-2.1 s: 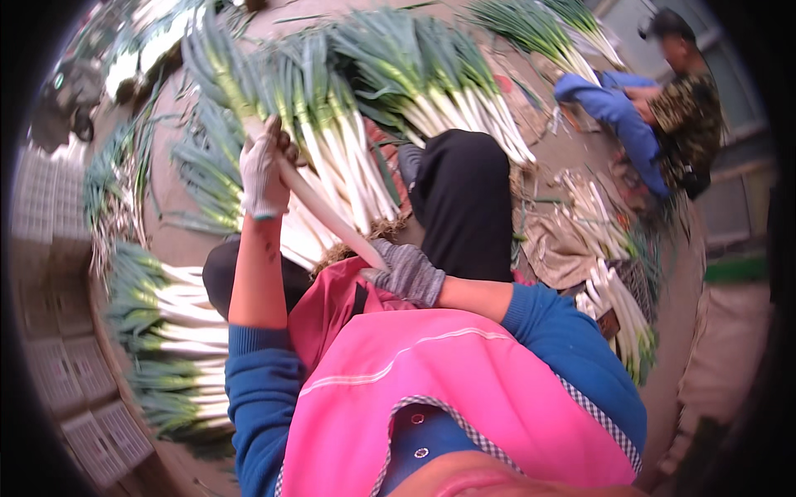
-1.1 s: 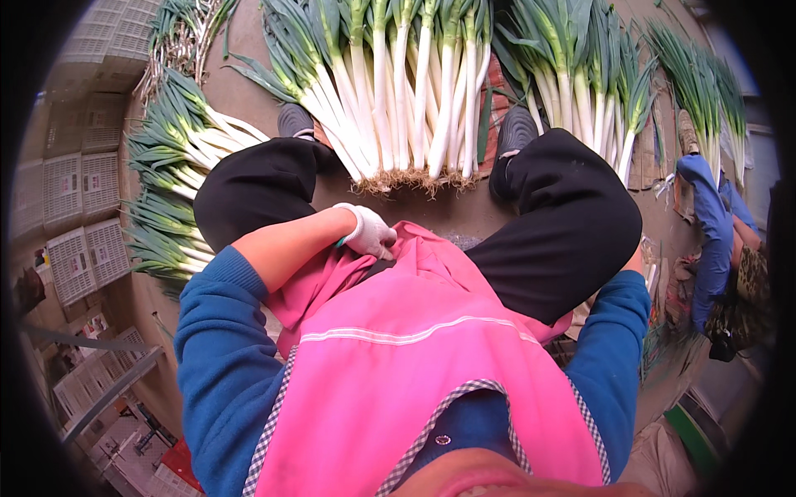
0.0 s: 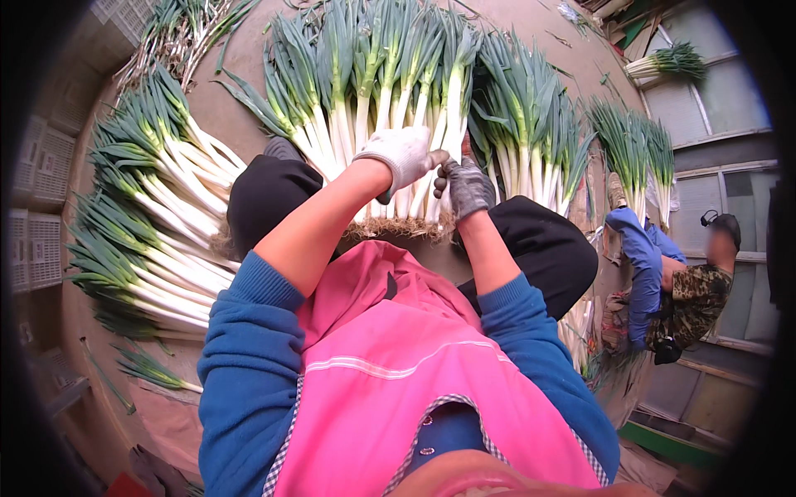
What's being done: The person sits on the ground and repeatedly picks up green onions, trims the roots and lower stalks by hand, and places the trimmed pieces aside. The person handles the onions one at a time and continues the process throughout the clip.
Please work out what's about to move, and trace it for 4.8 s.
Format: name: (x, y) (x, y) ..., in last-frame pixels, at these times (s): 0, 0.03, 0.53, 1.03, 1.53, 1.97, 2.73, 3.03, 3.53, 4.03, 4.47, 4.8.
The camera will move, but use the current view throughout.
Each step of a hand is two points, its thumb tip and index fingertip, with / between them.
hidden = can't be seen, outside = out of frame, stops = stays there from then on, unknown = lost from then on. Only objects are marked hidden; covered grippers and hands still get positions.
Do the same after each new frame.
green onion: (455, 109) (459, 104) (459, 143) (575, 135) (552, 198) (558, 194) (613, 172) (548, 199) (553, 201) hidden hidden hidden
green onion: hidden hidden hidden hidden hidden hidden hidden hidden hidden (438, 146) (438, 146) (419, 121)
left hand: (437, 158)/(414, 149) (450, 143)/(423, 137) (466, 95)/(461, 102) (494, 104)/(492, 101) (464, 160)/(452, 150) (452, 175)/(440, 168) (448, 196)/(440, 181) (436, 200)/(427, 185) (427, 207)/(419, 191) (411, 199)/(400, 180) (388, 277)/(386, 265) (403, 206)/(399, 195)
right hand: (441, 162)/(444, 164) (448, 157)/(450, 160) (460, 291)/(450, 281) (515, 273)/(529, 250) (539, 244)/(550, 237) (544, 228)/(553, 223) (603, 178)/(610, 171) (534, 234)/(541, 231) (547, 243)/(558, 235) (548, 229)/(566, 221) (479, 138)/(481, 130) (397, 174)/(411, 167)

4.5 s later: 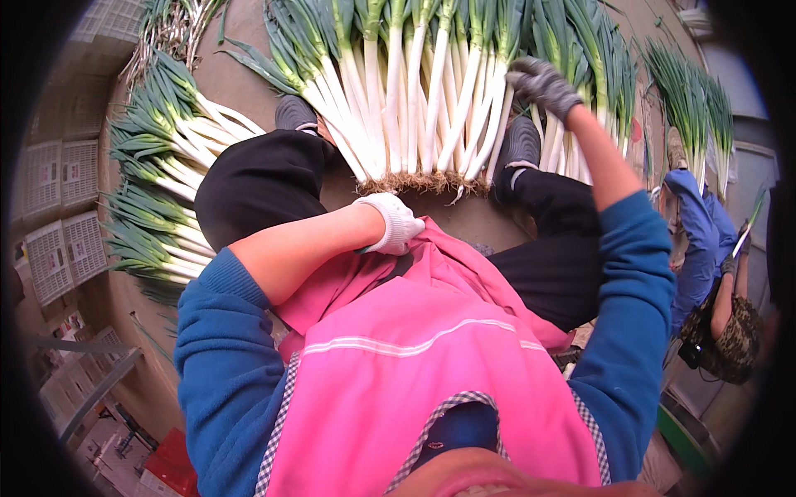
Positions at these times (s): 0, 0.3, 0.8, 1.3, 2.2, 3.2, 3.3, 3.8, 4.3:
green onion: (470, 84) (451, 58) (479, 44) (473, 76) (413, 77) (457, 25) (566, 23) (677, 118) (639, 152)
left hand: (401, 247)/(401, 231) (406, 171)/(404, 156) (478, 69)/(480, 65) outside/(454, 22) (386, 4)/(385, 18) (479, 40)/(488, 34) (521, 79)/(522, 71) (492, 119)/(483, 114) (436, 113)/(424, 102)
right hand: (509, 79)/(514, 68) (422, 121)/(439, 112) (464, 180)/(467, 166) (484, 289)/(475, 272) (509, 255)/(486, 240) (473, 268)/(471, 250) (547, 262)/(541, 242) (650, 164)/(648, 166) (647, 198)/(648, 204)

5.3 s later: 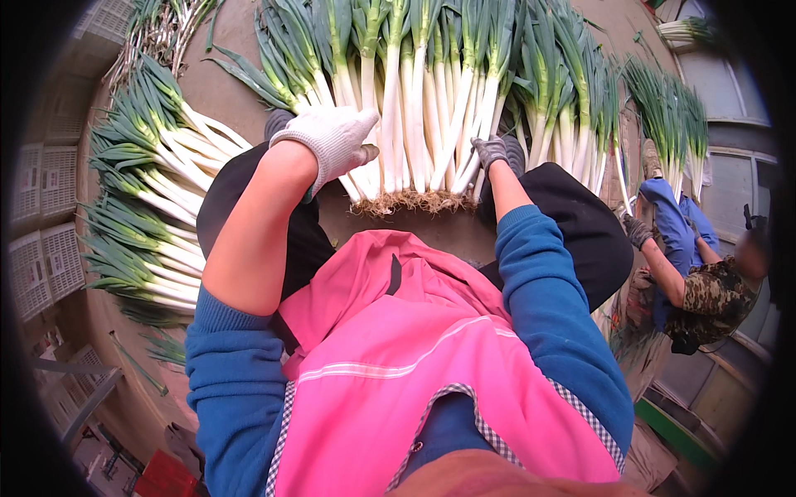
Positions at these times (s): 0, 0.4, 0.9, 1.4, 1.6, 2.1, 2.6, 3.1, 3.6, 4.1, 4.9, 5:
green onion: (490, 99) (517, 101) (452, 115) (660, 143) (620, 128) hidden hidden hidden hidden hidden hidden hidden
green onion: hidden hidden hidden hidden hidden hidden hidden (493, 94) (489, 160) (448, 95) (409, 77) (515, 95)
left hand: (372, 149)/(364, 124) (474, 96)/(455, 98) (463, 65)/(458, 71) (496, 65)/(499, 77) (494, 86)/(493, 94) (477, 111)/(464, 109) (458, 105)/(447, 99) (457, 94)/(448, 90) (498, 102)/(497, 113) outside/(418, 12) outside/(407, 2) outside
right hand: (470, 137)/(479, 137) (515, 130)/(505, 135) (463, 277)/(461, 261) (629, 203)/(621, 194) (591, 180)/(592, 181) (579, 201)/(588, 198) (498, 116)/(508, 118) (485, 121)/(481, 128) (497, 285)/(481, 284) (505, 296)/(506, 282) (547, 299)/(558, 255) (527, 290)/(530, 252)

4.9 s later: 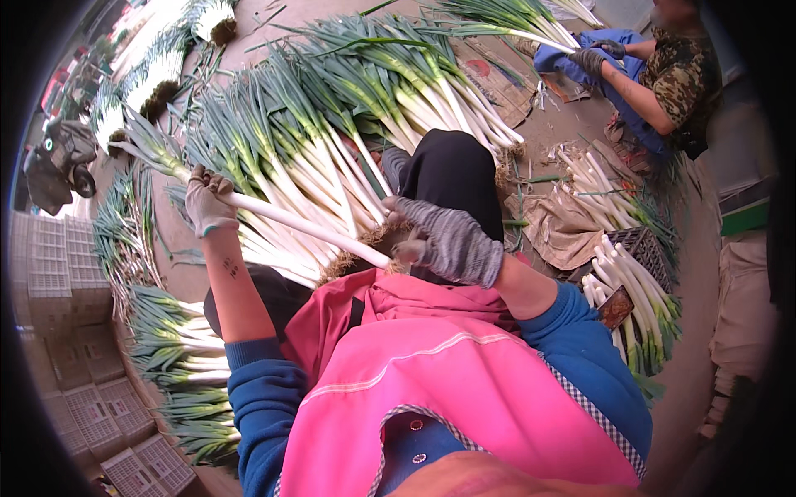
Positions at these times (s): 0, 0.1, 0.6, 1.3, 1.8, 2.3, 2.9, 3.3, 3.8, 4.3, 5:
green onion: (243, 201) (252, 172) (453, 29) (457, 64) (459, 84) (459, 84) (459, 84) hidden hidden hidden hidden
pair of green onions: hidden hidden hidden (336, 148) (353, 151) (323, 146) (286, 168) (207, 237) (226, 223) (286, 80) (472, 70)
left hand: (196, 163)/(199, 174) (207, 126)/(213, 135) (296, 163)/(296, 166) (298, 240)/(291, 226) (298, 270)/(288, 255) (322, 224)/(311, 221) (339, 204)/(355, 212) (221, 138)/(254, 126) (200, 179)/(210, 179) (245, 81)/(266, 68) (244, 187)/(250, 190)
right hand: (397, 252)/(393, 212) (377, 259)/(371, 231) (486, 84)/(485, 85) (387, 90)/(392, 91) (367, 184)/(381, 155) (344, 162)/(345, 158) (321, 155)/(322, 161) (272, 192)/(277, 198) (373, 301)/(368, 257) (385, 229)/(377, 189) (489, 124)/(492, 110)

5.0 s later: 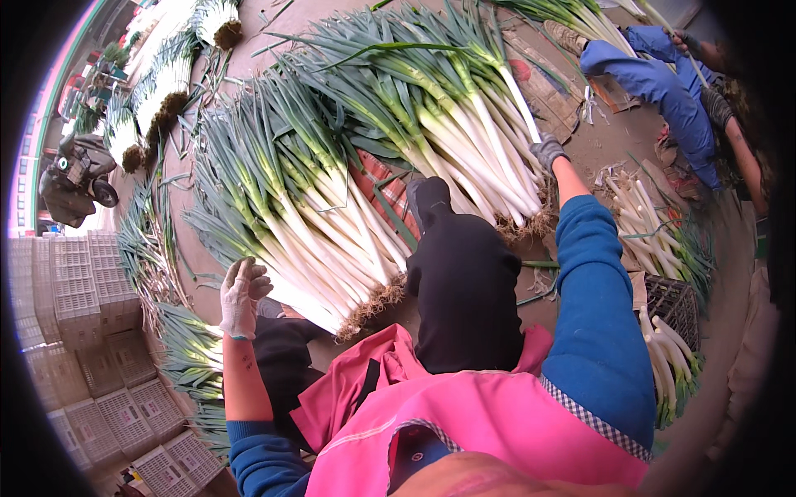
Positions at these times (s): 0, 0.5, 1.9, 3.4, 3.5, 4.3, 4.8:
green onion: hidden (327, 220) (255, 322) hidden hidden hidden hidden
green onion: hidden hidden hidden (362, 195) (362, 195) (332, 219) (311, 224)
left hand: (245, 263)/(253, 259) (240, 258)/(252, 248) (248, 250)/(256, 262) (205, 286)/(221, 271) (205, 287)/(221, 272) (272, 241)/(287, 233) (249, 240)/(255, 238)
right hand: (531, 147)/(534, 128) (491, 80)/(494, 69) (333, 386)/(333, 370) (376, 201)/(388, 187) (380, 212)/(391, 196) (328, 356)/(327, 344) (375, 373)/(376, 358)

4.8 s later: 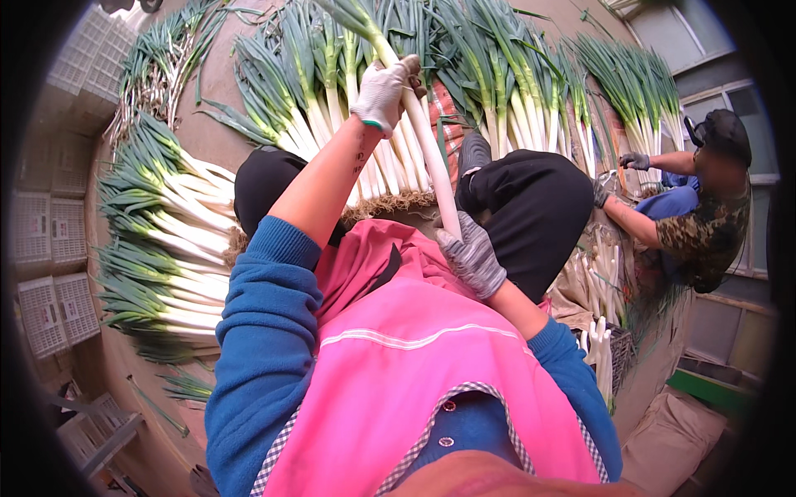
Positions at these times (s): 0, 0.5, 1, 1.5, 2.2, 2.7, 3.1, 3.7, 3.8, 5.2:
green onion: (409, 99) (389, 102) (369, 110) (565, 95) (550, 136) (413, 48) (186, 309) (252, 389) (250, 389) hidden
left hand: (410, 57)/(409, 61) (385, 55)/(370, 57) (384, 54)/(360, 52) (425, 69)/(422, 64) (429, 97)/(425, 97) (446, 127)/(426, 124) (203, 338)/(201, 336) (289, 383)/(292, 384) (292, 382)/(293, 384) (290, 69)/(293, 64)
right hand: (443, 230)/(442, 221) (466, 211)/(446, 218) (435, 213)/(433, 199) (572, 178)/(568, 177) (543, 182)/(540, 177) (454, 238)/(454, 182) (381, 230)/(367, 208) (364, 165)/(361, 151) (375, 168)/(374, 158) (436, 150)/(435, 153)

